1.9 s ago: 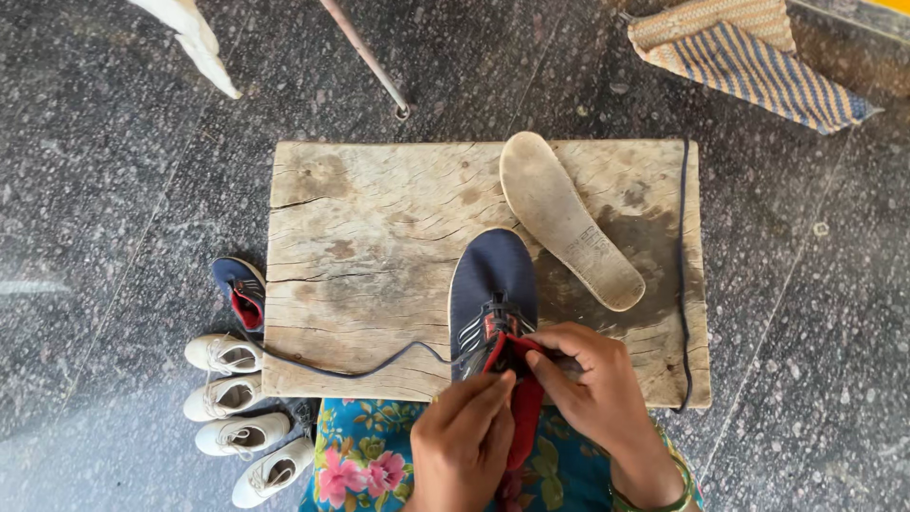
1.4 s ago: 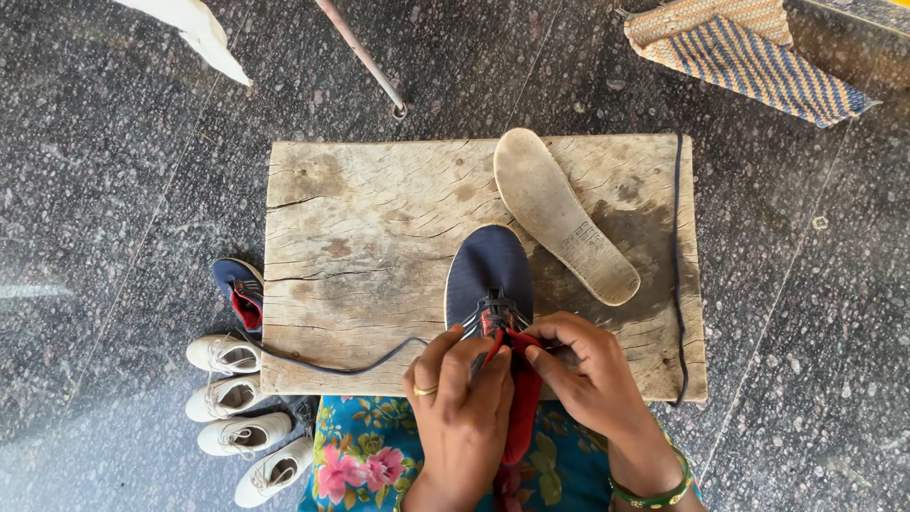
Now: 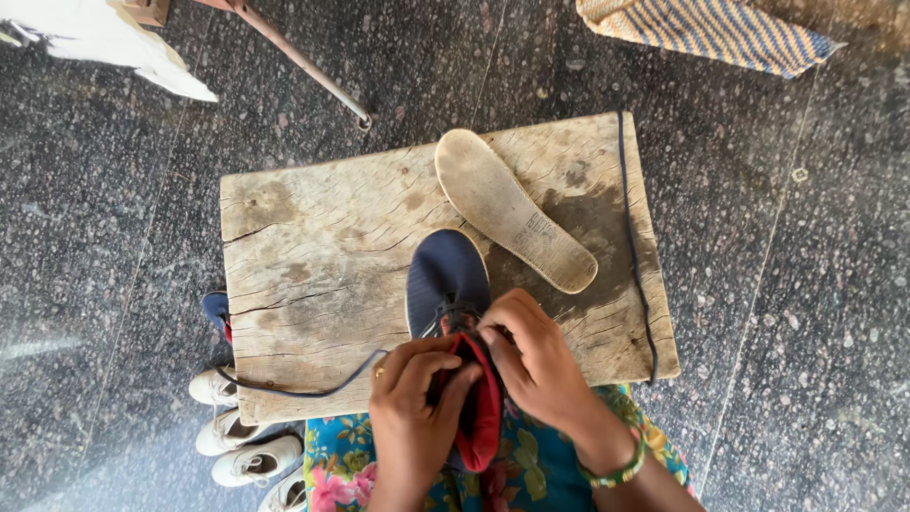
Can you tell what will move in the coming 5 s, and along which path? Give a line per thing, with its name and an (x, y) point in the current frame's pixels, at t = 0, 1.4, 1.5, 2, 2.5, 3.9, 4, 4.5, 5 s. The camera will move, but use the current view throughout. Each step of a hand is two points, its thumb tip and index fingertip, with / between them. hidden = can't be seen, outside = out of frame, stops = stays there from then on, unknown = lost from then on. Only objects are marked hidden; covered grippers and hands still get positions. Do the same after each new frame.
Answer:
navy sneaker with red lining: (455, 330) (457, 326) (457, 327) (455, 326) (448, 349) (441, 367) (445, 356) stops
navy shoelace: (378, 354) (374, 349) (374, 349) (369, 350) (502, 319) (450, 330) (455, 318) (459, 321) (462, 373)
left hand: (468, 368)/(451, 360) (463, 354)/(476, 336) (464, 362)/(480, 343) (454, 358)/(472, 342) (454, 364)/(461, 358) (404, 381)/(406, 354) (401, 376)/(402, 361) (198, 390)/(219, 403) (282, 376)/(241, 374)
right hand: (492, 331)/(488, 329) (507, 315)/(495, 309) (507, 316)/(493, 309) (492, 313)/(488, 316) (685, 282)/(658, 283) (482, 351)/(480, 319) (492, 347)/(485, 319) (638, 345)/(632, 325) outside

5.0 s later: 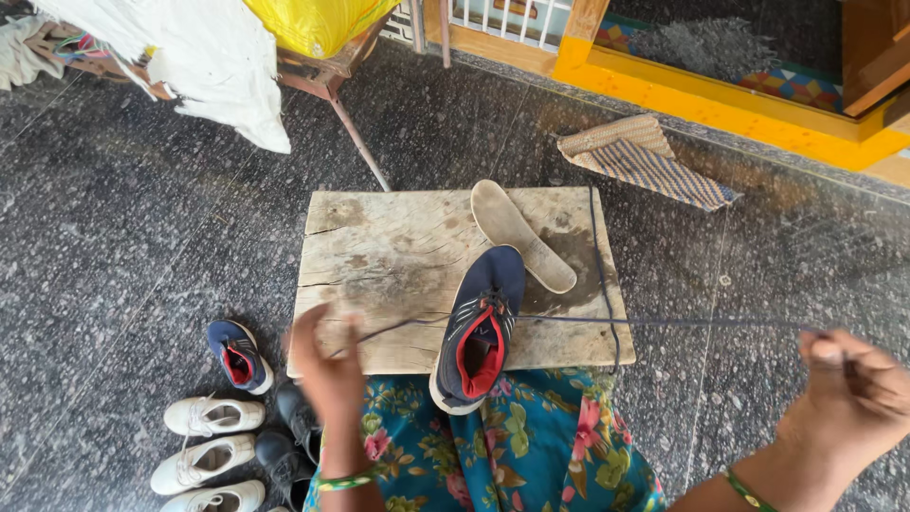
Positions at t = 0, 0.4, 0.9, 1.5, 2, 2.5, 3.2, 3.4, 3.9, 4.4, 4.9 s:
navy shoelace: (498, 310) (521, 302) (492, 303) stops
left hand: (352, 320)/(327, 310) (479, 323)/(474, 307) (477, 332)/(474, 316) (472, 324)/(470, 317) (473, 323)/(469, 316) (473, 324)/(470, 317) (474, 324)/(472, 317) (473, 324)/(471, 318) (475, 324)/(471, 317) (473, 317)/(469, 298) (482, 349)/(488, 332)
right hand: (815, 338)/(829, 340) (625, 289)/(627, 267) (505, 320)/(504, 310) (518, 315)/(515, 304) (520, 321)/(516, 310) (513, 319)/(509, 307) (532, 307)/(534, 299) (535, 316)/(529, 308) (525, 331)/(529, 324) (548, 356)/(552, 349) (496, 366)/(506, 313)

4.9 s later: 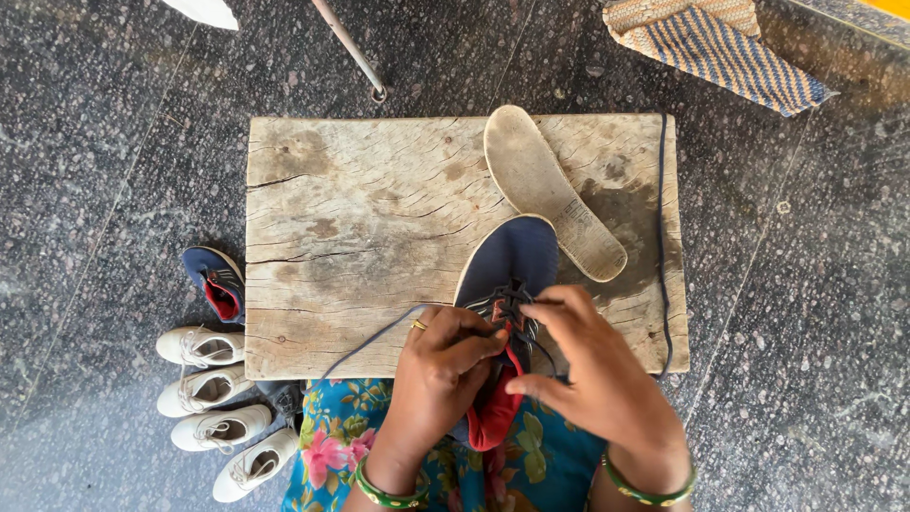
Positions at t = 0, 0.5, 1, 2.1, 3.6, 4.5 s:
navy sneaker with red lining: (503, 319) (501, 320) (501, 321) (502, 320) (495, 322) (456, 315)
navy shoelace: (509, 302) (504, 304) (506, 304) (506, 303) (498, 302) (449, 290)
left hand: (492, 359)/(502, 340) (496, 356)/(496, 354) (492, 362)/(495, 348) (487, 334)/(479, 326) (467, 330)/(471, 311) (426, 320)/(434, 309)
right hand: (510, 387)/(527, 309) (513, 379)/(523, 302) (517, 375)/(525, 307) (519, 345)/(520, 331) (494, 340)/(501, 334) (487, 332)/(505, 272)

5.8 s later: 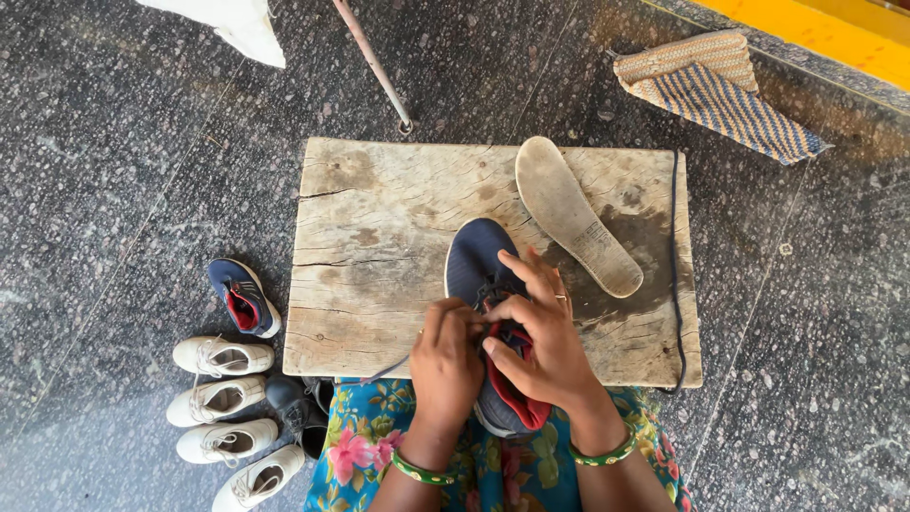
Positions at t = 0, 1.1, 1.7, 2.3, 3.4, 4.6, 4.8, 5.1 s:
navy sneaker with red lining: (491, 321) (491, 325) (492, 325) (494, 323) (495, 321) (494, 319) (496, 319) (512, 327)
navy shoelace: (481, 304) (396, 358) (490, 296) (490, 299) (498, 305) (497, 309) (500, 303) (516, 321)
left hand: (473, 328)/(474, 319) (104, 454)/(113, 452) (492, 325)/(494, 307) (477, 334)/(474, 326) (490, 334)/(482, 324) (481, 325)/(474, 318) (501, 339)/(489, 318) (511, 354)/(504, 325)
right hand: (490, 339)/(492, 323) (487, 351)/(507, 302) (511, 332)/(507, 311) (512, 339)/(519, 307) (521, 312)/(525, 310) (528, 323)/(524, 300) (520, 346)/(516, 328) (547, 349)/(559, 350)

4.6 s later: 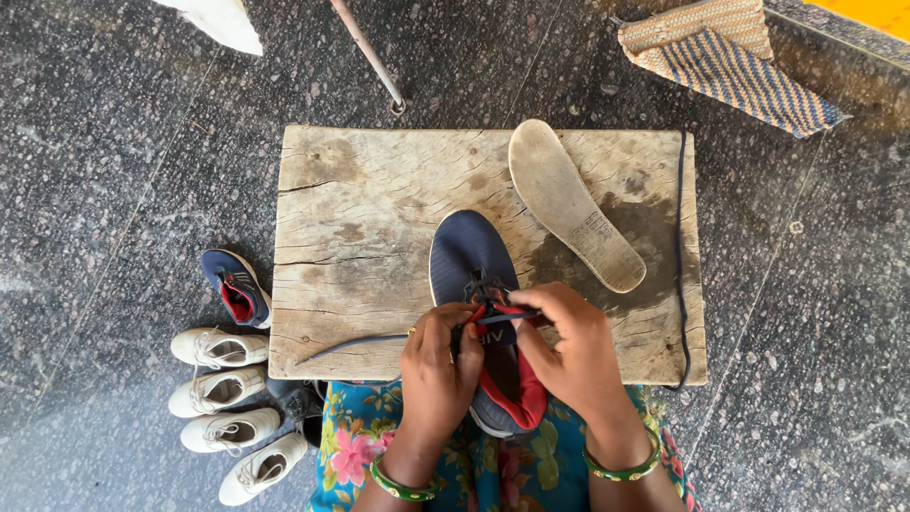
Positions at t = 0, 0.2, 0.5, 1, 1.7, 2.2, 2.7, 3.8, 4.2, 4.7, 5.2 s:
navy sneaker with red lining: (483, 319) (485, 319) (501, 326) (512, 328) (510, 320) (513, 321) (511, 321) (516, 314) (515, 315) (514, 323) (512, 325)
navy shoelace: (486, 307) (489, 302) (505, 321) (516, 312) (514, 300) (556, 319) (514, 301) (519, 298) (522, 294) (539, 320) (518, 297)
left hand: (470, 325)/(462, 318) (490, 339)/(477, 318) (501, 354)/(493, 325) (502, 349)/(503, 340) (504, 341)/(502, 334) (504, 337)/(498, 341) (498, 351)/(477, 327) (502, 337)/(488, 299) (502, 342)/(492, 300) (499, 336)/(496, 308) (506, 345)/(500, 321)
right hand: (519, 322)/(514, 298) (511, 346)/(506, 327) (538, 351)/(550, 350) (525, 354)/(534, 343) (517, 354)/(530, 323) (668, 275)/(673, 278) (513, 342)/(527, 336) (517, 338)/(522, 327) (519, 331)/(521, 320) (640, 286)/(640, 276) (551, 327)/(558, 305)

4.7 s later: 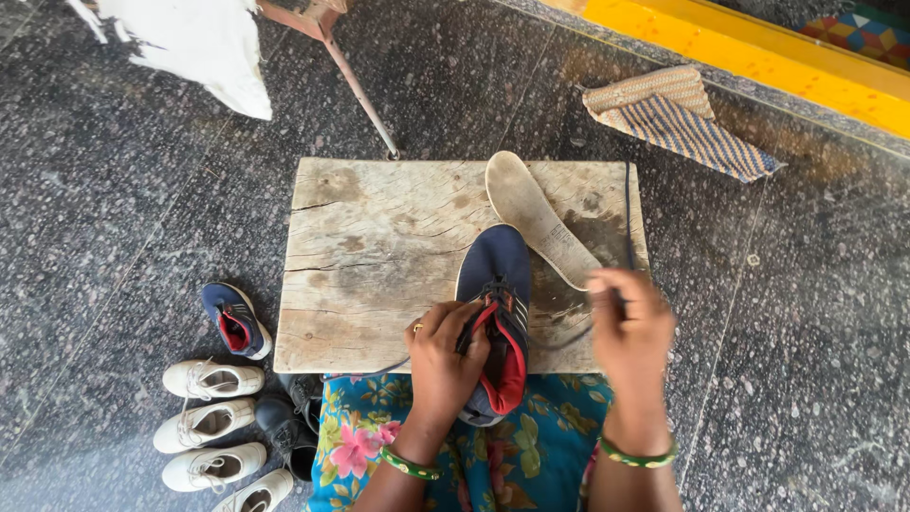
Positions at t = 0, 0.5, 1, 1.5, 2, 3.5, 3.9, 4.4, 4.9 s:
navy sneaker with red lining: (493, 319) (492, 319) (493, 316) (493, 315) (506, 300) (488, 317) (489, 315) (485, 323) (484, 322)
navy shoelace: (515, 316) (497, 297) (497, 299) (557, 316) (547, 303) (487, 295) (484, 292) (473, 303) (437, 287)
left hand: (482, 330)/(478, 306) (487, 337)/(482, 315) (480, 334)/(483, 324) (483, 331)/(483, 334) (499, 337)/(488, 306) (475, 317)/(484, 304) (490, 324)/(496, 310) (481, 318)/(481, 304) (495, 346)/(500, 309)
right hand: (594, 284)/(593, 276) (524, 321)/(530, 303) (532, 329)/(536, 332) (768, 306)/(772, 300) (645, 323)/(641, 313) (497, 338)/(507, 326) (510, 327)/(521, 317) (503, 335)/(507, 323) (515, 338)/(513, 329)

